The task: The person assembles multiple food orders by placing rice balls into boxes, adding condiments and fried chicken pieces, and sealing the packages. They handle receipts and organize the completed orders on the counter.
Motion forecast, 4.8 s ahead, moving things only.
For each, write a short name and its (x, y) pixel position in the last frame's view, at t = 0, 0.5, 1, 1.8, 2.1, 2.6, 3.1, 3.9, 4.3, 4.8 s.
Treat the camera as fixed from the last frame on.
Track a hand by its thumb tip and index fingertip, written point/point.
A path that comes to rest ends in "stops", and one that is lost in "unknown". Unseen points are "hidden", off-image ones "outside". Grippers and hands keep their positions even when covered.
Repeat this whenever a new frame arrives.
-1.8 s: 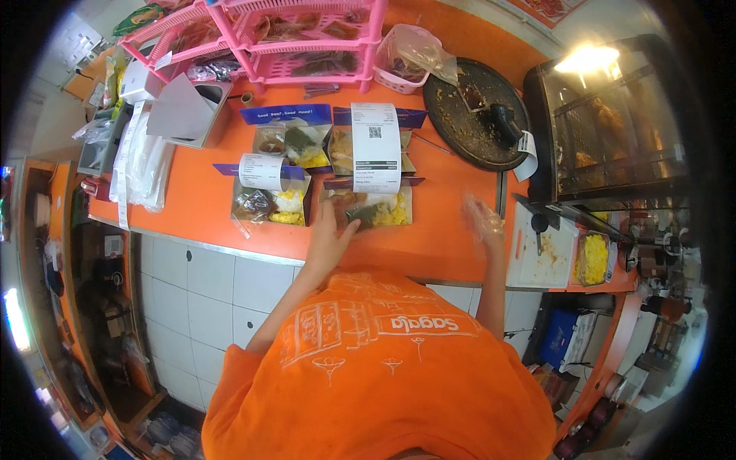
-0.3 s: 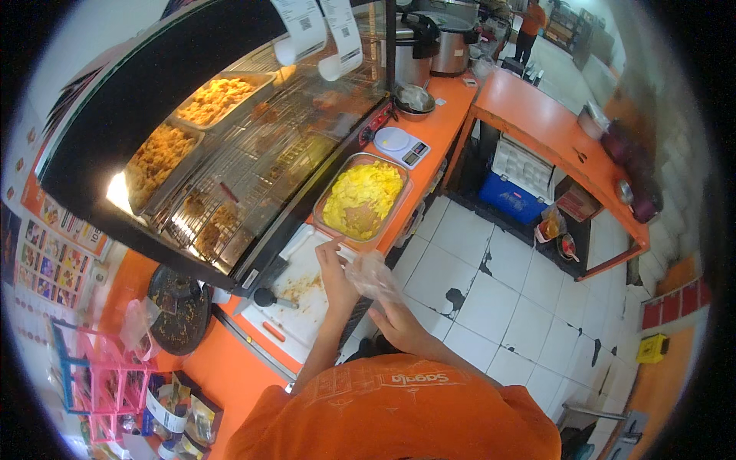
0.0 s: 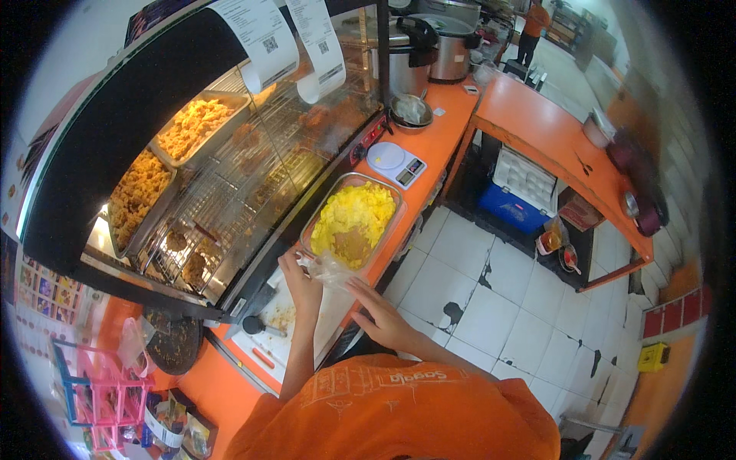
white receipt with QR code: (320, 52) (320, 52) (309, 210) outside outside hidden hidden hidden hidden hidden
clear plastic glove: (330, 270) (351, 228) hidden hidden hidden hidden hidden hidden hidden hidden
left hand: (313, 272)/(303, 250) (315, 226)/(309, 217) (305, 354)/(297, 344) outside outside unknown
right hand: (355, 318)/(350, 284) (355, 72)/(354, 68) (318, 238)/(320, 233) outside outside unknown

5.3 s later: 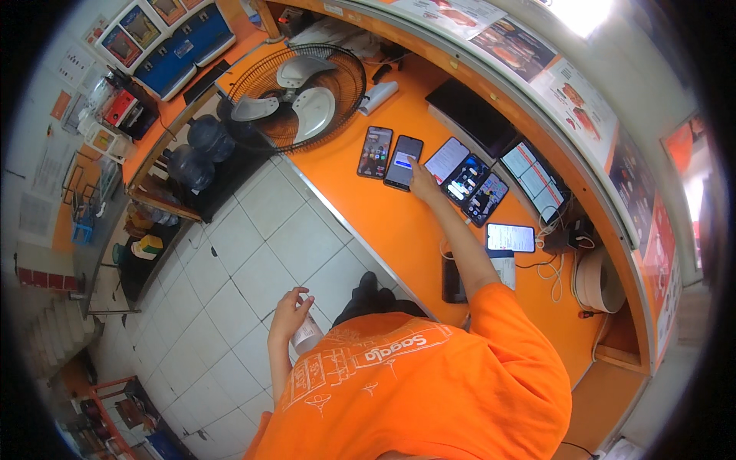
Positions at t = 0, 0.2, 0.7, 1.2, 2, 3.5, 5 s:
white receipt with QR code: (306, 336) (306, 336) (307, 329) (396, 292) (361, 285) (238, 422) outside
long white receipt with QR code: (504, 270) (504, 270) (504, 270) (504, 270) (529, 272) (239, 459) outside
left hand: (313, 299)/(307, 292) (313, 301)/(307, 294) (321, 301)/(318, 299) (427, 289)/(435, 285) (385, 297)/(393, 298) (227, 439)/(239, 447) outside
right hand: (414, 179)/(410, 158) (414, 181)/(407, 162) (429, 181)/(426, 161) (517, 276)/(508, 291) (560, 271)/(582, 285) outside outside

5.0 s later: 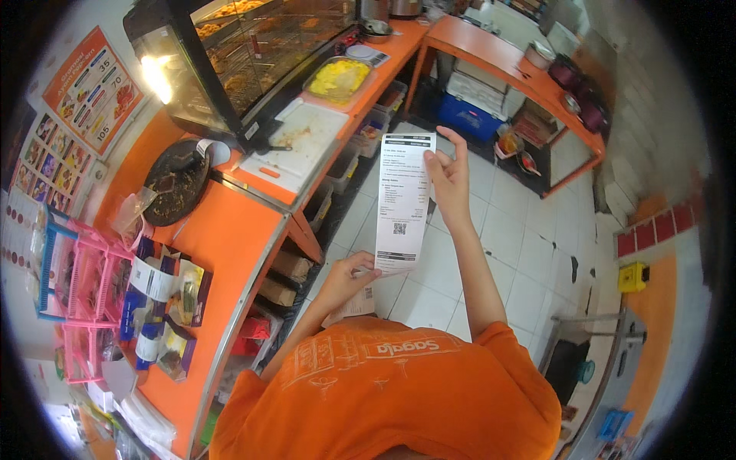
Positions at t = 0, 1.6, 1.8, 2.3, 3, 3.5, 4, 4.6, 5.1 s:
white receipt with QR code: (357, 304) (339, 147) (325, 160) (302, 226) (299, 218) (304, 216) (303, 214) (299, 213) (304, 217)
long white receipt with QR code: (404, 202) (300, 98) (283, 144) (255, 223) stops
curled white order receipt: (214, 151) (214, 151) (214, 151) (202, 153) (240, 158) (258, 174) (242, 182) stops
left hand: (379, 272)/(378, 265) (328, 126)/(318, 124) (300, 145)/(292, 146) (261, 223)/(248, 231) (264, 217)/(251, 220) (269, 216)/(254, 221) (266, 214)/(252, 219) (262, 212)/(242, 224) (273, 213)/(240, 233)
right hand: (427, 152)/(438, 128) (303, 85)/(292, 83) (280, 130)/(269, 132) (209, 159)/(207, 152) (234, 152)/(229, 153) (260, 171)/(236, 178) (259, 181)/(225, 179) (255, 180)/(222, 176) (250, 179)/(220, 174)

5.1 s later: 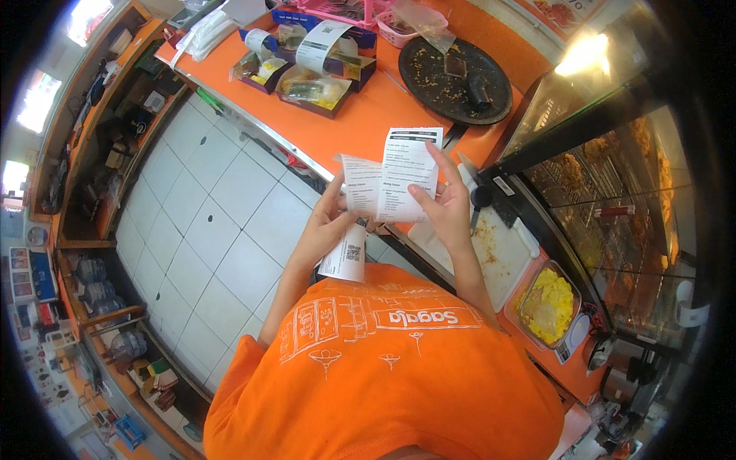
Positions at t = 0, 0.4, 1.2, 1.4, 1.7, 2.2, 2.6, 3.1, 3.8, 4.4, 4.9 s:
white receipt with QR code: (346, 255) (345, 256) (386, 238) (413, 240) (455, 272) (506, 347) (509, 376) (527, 375) (577, 349) (571, 377) (558, 348)
long white receipt with QR code: (361, 185) (366, 189) (421, 176) (458, 190) (502, 233) (554, 324) (551, 365) (557, 370) (607, 321) (653, 368) (694, 309)
curled white order receipt: (409, 175) (413, 175) (473, 194) (509, 216) (540, 274) (562, 384) (532, 430) hidden hidden hidden hidden
left hand: (358, 216)/(346, 168) (356, 220)/(346, 164) (414, 199)/(418, 170) (448, 209)/(456, 180) (494, 253)/(505, 223) (542, 332)/(546, 325) (543, 369)/(537, 368) (553, 369)/(553, 368) (597, 331)/(600, 325) (599, 360)/(606, 347) (586, 326)/(584, 319)
right hand: (413, 189)/(426, 145) (416, 187)/(430, 144) (472, 211)/(486, 183) (499, 235)/(520, 210) (520, 285)/(553, 265) (542, 384)/(567, 379) (515, 426)/(527, 429) (463, 387)/(460, 384) (593, 363)/(592, 362) unknown

